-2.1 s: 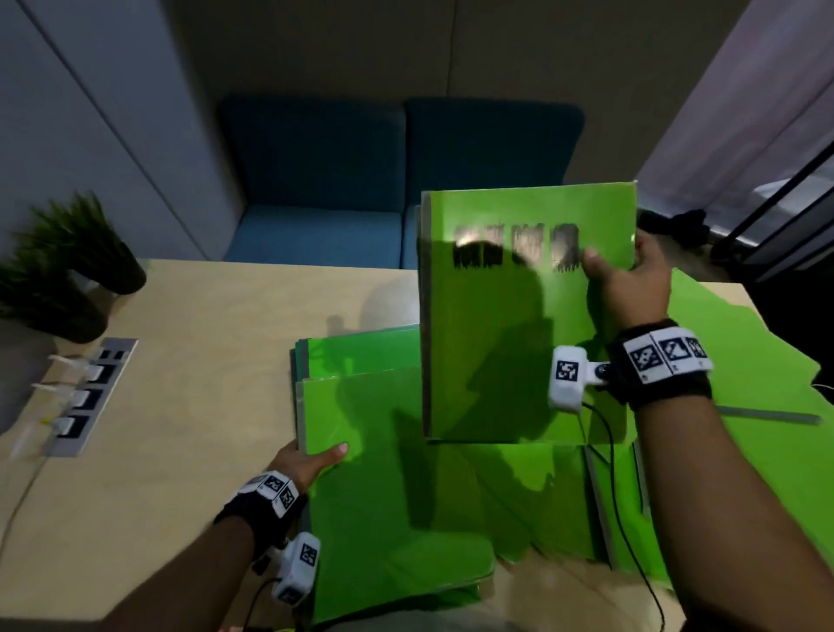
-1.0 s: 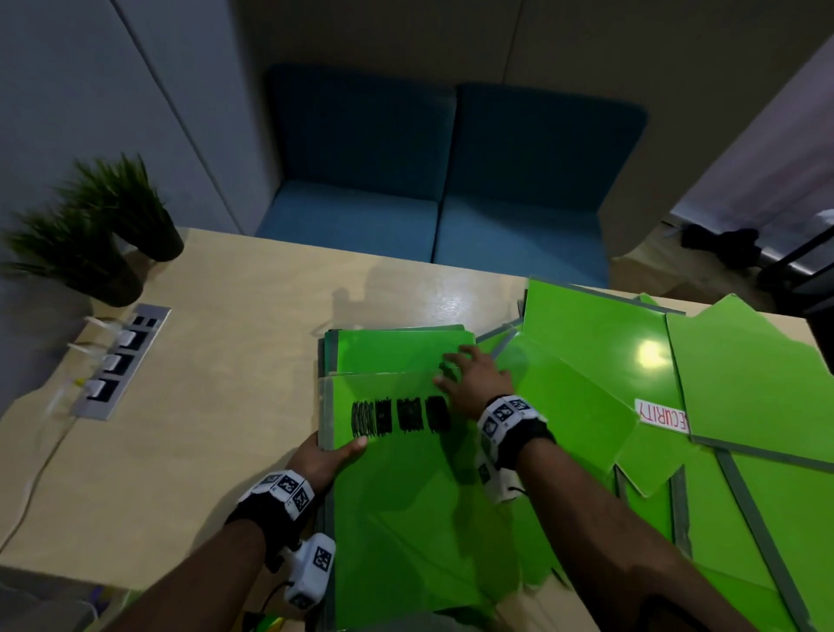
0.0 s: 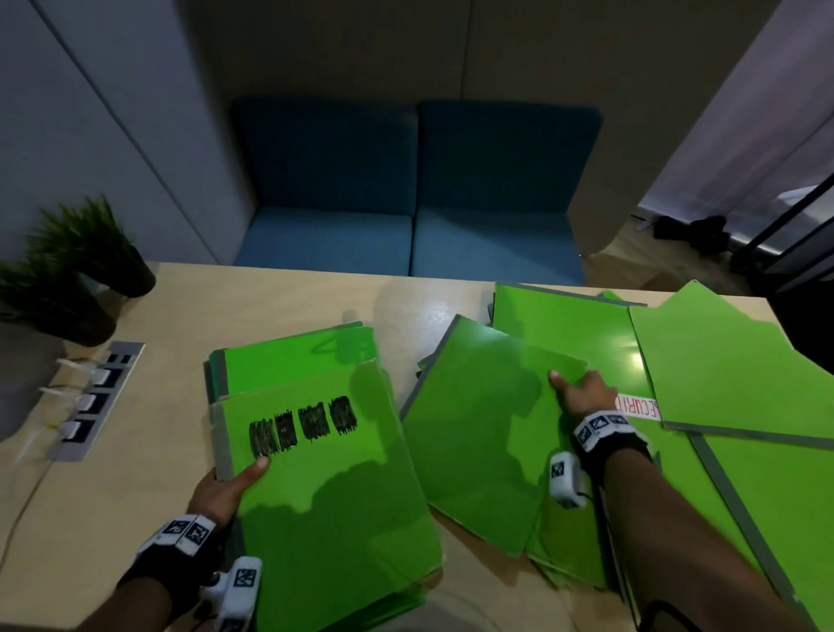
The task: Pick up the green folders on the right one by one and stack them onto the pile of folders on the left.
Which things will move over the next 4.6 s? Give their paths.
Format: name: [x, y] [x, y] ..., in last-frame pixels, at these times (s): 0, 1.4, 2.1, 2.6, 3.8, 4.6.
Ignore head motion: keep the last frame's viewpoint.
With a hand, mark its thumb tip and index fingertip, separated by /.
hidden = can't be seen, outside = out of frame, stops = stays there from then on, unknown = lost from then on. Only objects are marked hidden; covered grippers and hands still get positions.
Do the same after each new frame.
stack of green folders: [319, 476] [325, 479] [317, 481] [349, 476] [353, 481] [356, 482]
plain green folder: [493, 430] [443, 275] [312, 480] [363, 496] stops
plain light green folder: [732, 371] hidden hidden hidden [724, 385] [704, 414]
left hand: [270, 461]/[249, 472] [269, 450]/[231, 471] [260, 481]/[241, 458] [290, 455]/[259, 445] [305, 468]/[280, 461] [305, 470]/[285, 466]
right hand: [551, 370]/[589, 380] [507, 211]/[512, 211] [353, 408]/[372, 415] [356, 415]/[361, 370] [623, 430]/[629, 406] [609, 442]/[602, 406]

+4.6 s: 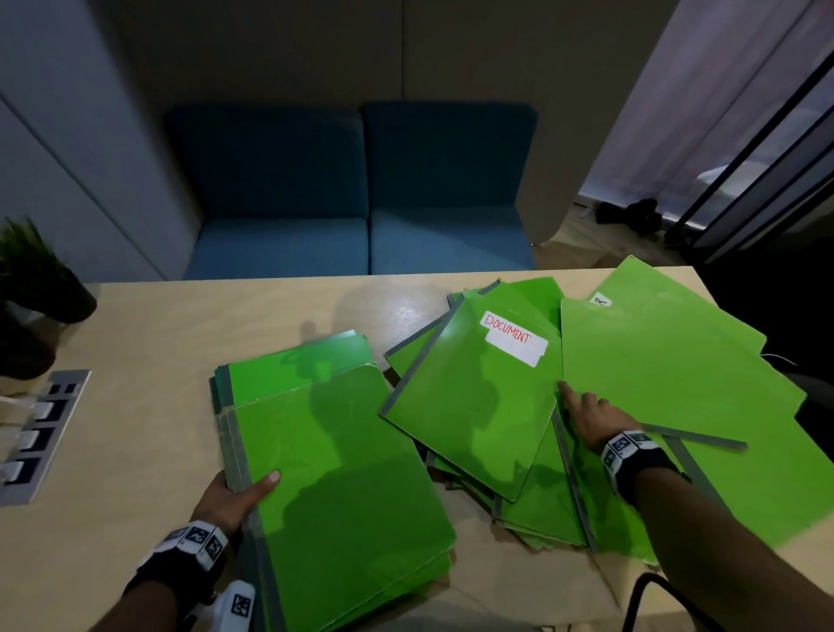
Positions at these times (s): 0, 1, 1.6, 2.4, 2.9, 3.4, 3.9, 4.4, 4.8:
stack of green folders: [332, 482] [332, 481] [335, 481] [324, 492] [331, 483] [326, 479] [328, 485] [323, 486] [299, 465]
plain light green folder: [645, 371] [512, 394] [488, 398] [352, 459] [337, 469] [343, 498] [338, 503] [333, 501] [307, 481]
green folder with dark grey spine: [762, 476] [762, 476] [762, 476] [762, 476] [762, 476] [762, 476] [668, 413] [717, 450] [697, 435]
left hand: [278, 477]/[257, 476] [278, 477]/[249, 473] [279, 479]/[254, 474] [269, 478]/[239, 475] [275, 486]/[238, 470] [268, 477]/[235, 470] [277, 479]/[240, 472] [276, 486]/[256, 477] [244, 468]/[229, 441]
right hand: [569, 410]/[559, 378] [510, 391]/[537, 363] [515, 393]/[529, 380] [403, 400]/[403, 375] [347, 378]/[352, 334] [319, 423]/[318, 382] [565, 388]/[610, 366] [584, 419]/[603, 394] [589, 400]/[578, 373]

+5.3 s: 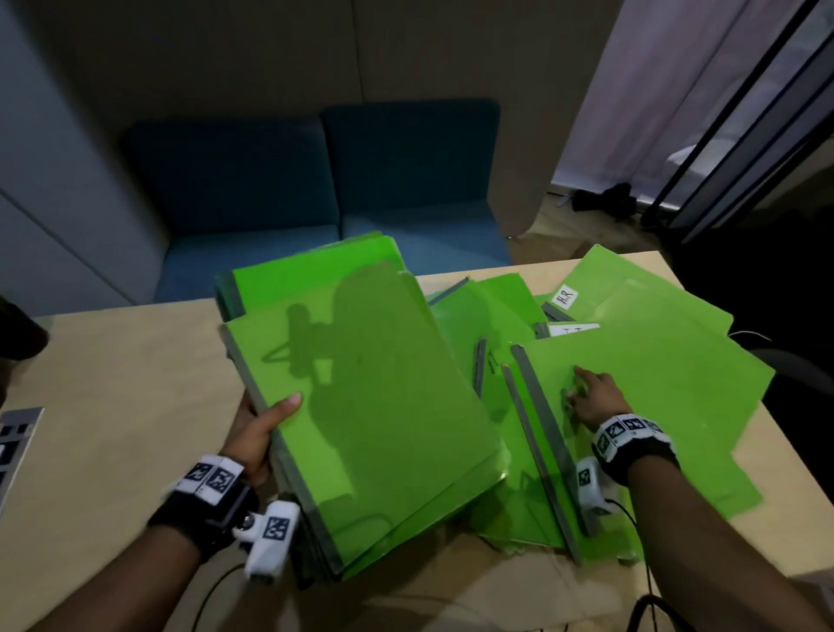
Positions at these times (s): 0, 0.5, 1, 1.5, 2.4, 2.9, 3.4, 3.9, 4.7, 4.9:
stack of green folders: [358, 404] [435, 445] [436, 449] [430, 457] [433, 470] [419, 480] [414, 486] stops
plain light green folder: [365, 414] [437, 459] [438, 462] [391, 484] hidden hidden hidden hidden hidden hidden
green folder with dark grey spine: [623, 424] [627, 424] [624, 394] [491, 419] [444, 482] [431, 488] [432, 498] [435, 499] [427, 505] [428, 505]
green folder with white IT label: [593, 335] [593, 335] [592, 383] hidden hidden hidden hidden hidden hidden hidden
green folder with scribbled-out tape label: [547, 450] [547, 450] [547, 450] [547, 450] [547, 450] [547, 450] [592, 480] [582, 448] [607, 386] [621, 325]
green folder with handwritten IT: [511, 456] [511, 456] [511, 456] [511, 456] [511, 456] [511, 456] [511, 456] [511, 456] [568, 403] [589, 384]
left hand: [303, 394]/[293, 372] [387, 426]/[362, 417] [386, 428]/[365, 419] [386, 426]/[369, 420] [385, 463]/[356, 432] [367, 467]/[343, 441] [355, 479]/[338, 456] [358, 475]/[331, 457] [355, 480]/[327, 464] [359, 483]/[333, 462]
right hand: [566, 393]/[577, 370] [634, 424]/[688, 416] [666, 377]/[697, 371] [540, 391]/[557, 370] [420, 393]/[426, 371] [610, 428]/[666, 415] [598, 443]/[642, 409] [592, 393]/[620, 390] [635, 314]/[643, 299] [662, 267]/[663, 254]

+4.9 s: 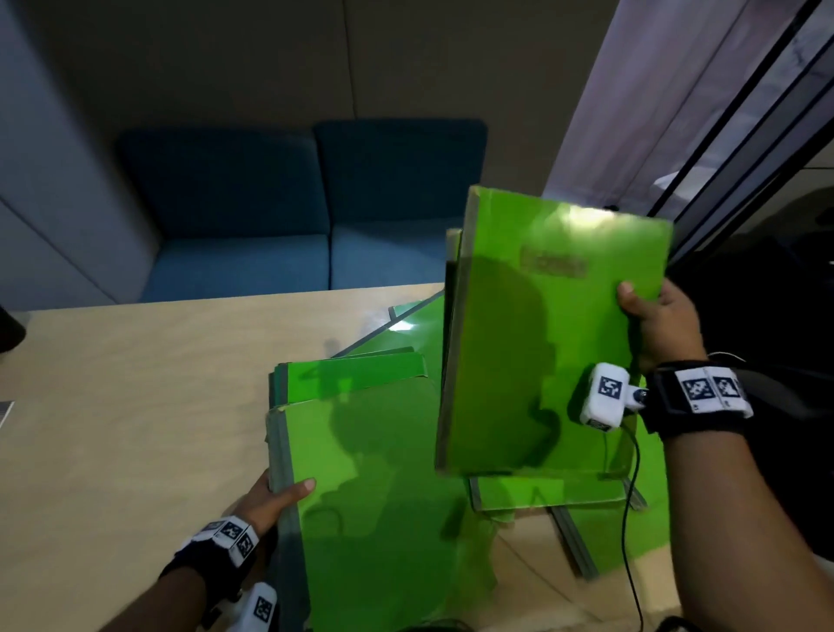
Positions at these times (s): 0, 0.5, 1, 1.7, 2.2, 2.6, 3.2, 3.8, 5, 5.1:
stack of green folders: [375, 493] [372, 497] [372, 495] [373, 493] [368, 493] [364, 491] [372, 494] [369, 508] [321, 491] [308, 489]
green folder with scribbled-out tape label: [554, 332] [345, 480] [349, 488] [377, 498] [381, 500] [381, 504] [382, 506] [311, 568] hidden hidden
plain green folder with grey spine: hidden [532, 416] [532, 416] [522, 431] [588, 453] [612, 456] [639, 394] [414, 451] [328, 498] [312, 497]
green folder with white H.R label: [431, 335] [431, 335] [431, 335] [431, 335] [431, 335] [431, 335] [431, 335] [431, 335] [440, 375] [431, 378]
left hand: [317, 485]/[299, 466] [292, 481]/[291, 467] [300, 481]/[290, 459] [313, 479]/[301, 470] [316, 469]/[295, 467] [310, 474]/[293, 470] [316, 470]/[297, 461] [306, 466]/[292, 456] [265, 507]/[244, 475] [243, 518]/[230, 477]
right hand: [613, 282]/[617, 270] [434, 401]/[464, 372] [381, 405]/[398, 373] [553, 433]/[602, 424] [612, 426]/[661, 423] [634, 438]/[690, 447] [683, 378]/[716, 362] [452, 419]/[471, 413] [447, 402]/[487, 404] [451, 402]/[474, 395]

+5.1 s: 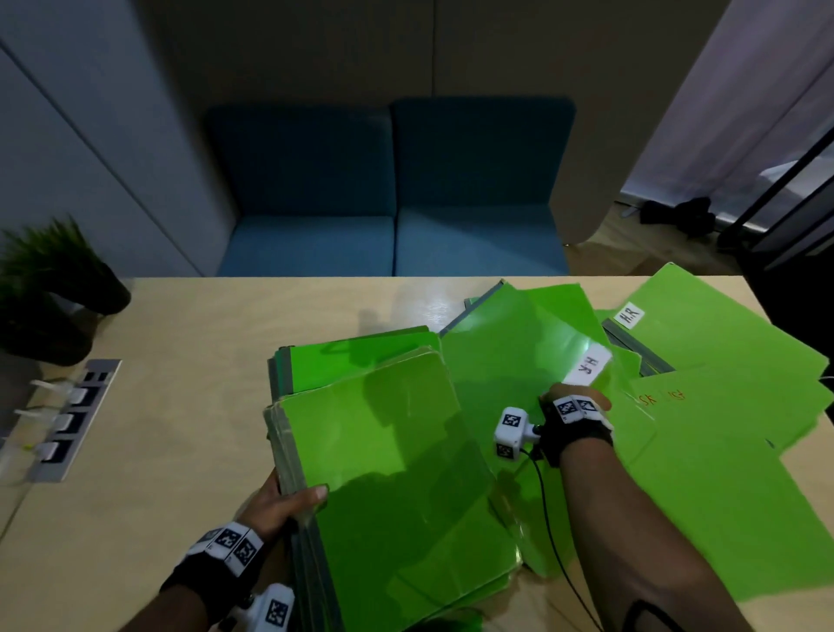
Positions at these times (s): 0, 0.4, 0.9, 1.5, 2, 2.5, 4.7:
stack of green folders: [388, 480] [368, 484] [373, 483] [357, 488] [356, 494] [353, 501] [348, 489]
plain green folder with grey spine: [395, 489] [379, 490] [381, 489] [366, 498] [366, 502] hidden hidden
green folder with white H.R label: [511, 378] [574, 397] [562, 407] [533, 397] [454, 313] [352, 493] [345, 495]
green folder labelled SECURITY: hidden hidden hidden hidden [411, 517] [411, 517] [534, 426]
left hand: [332, 502]/[312, 456] [302, 500]/[291, 456] [310, 486]/[296, 455] [296, 492]/[279, 471] [296, 481]/[281, 467] [290, 473]/[277, 470] [289, 477]/[277, 471]
right hand: [530, 405]/[554, 400] [669, 394]/[677, 380] [586, 410]/[638, 421] [584, 393]/[591, 402] [513, 297]/[520, 290] [410, 446]/[422, 417] [593, 387]/[626, 402]

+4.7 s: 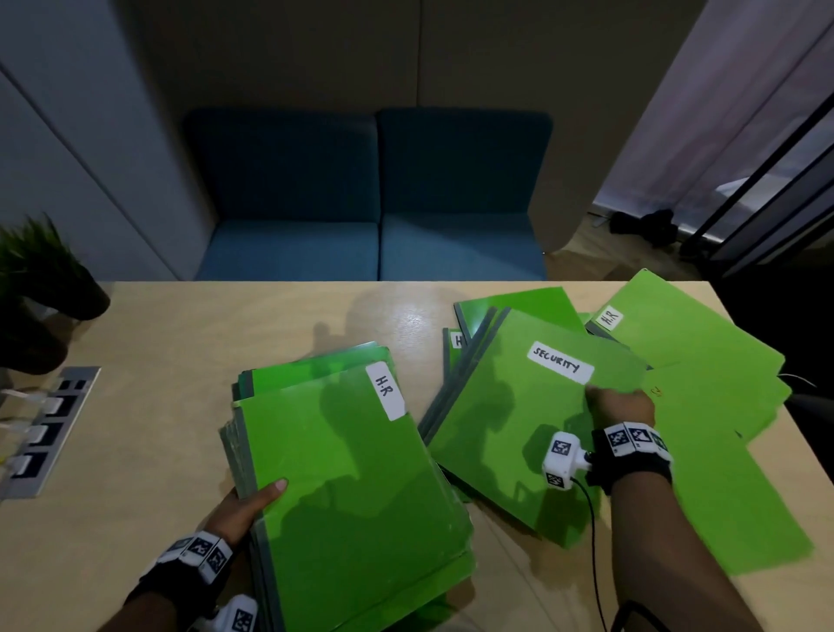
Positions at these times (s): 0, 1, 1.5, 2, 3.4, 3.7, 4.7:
stack of green folders: [345, 493] [341, 490] [346, 491] [345, 492] [347, 481] [358, 478] [351, 497]
green folder labelled SECURITY: [537, 420] [324, 462] [359, 471] [356, 482] hidden hidden hidden
green folder with blank label and red H.R sticker: hidden [534, 415] [525, 412] [514, 395] [363, 478] [354, 473] [356, 506]
left hand: [287, 482]/[271, 477] [283, 488]/[276, 476] [277, 485]/[267, 473] [280, 484]/[263, 478] [271, 490]/[263, 465] [261, 479]/[236, 491] [276, 474]/[267, 472]
right hand: [581, 386]/[611, 399] [419, 403]/[431, 382] [541, 408]/[584, 419] [537, 411]/[591, 418] [336, 363]/[357, 343] [233, 426]/[246, 403] [429, 396]/[436, 409]

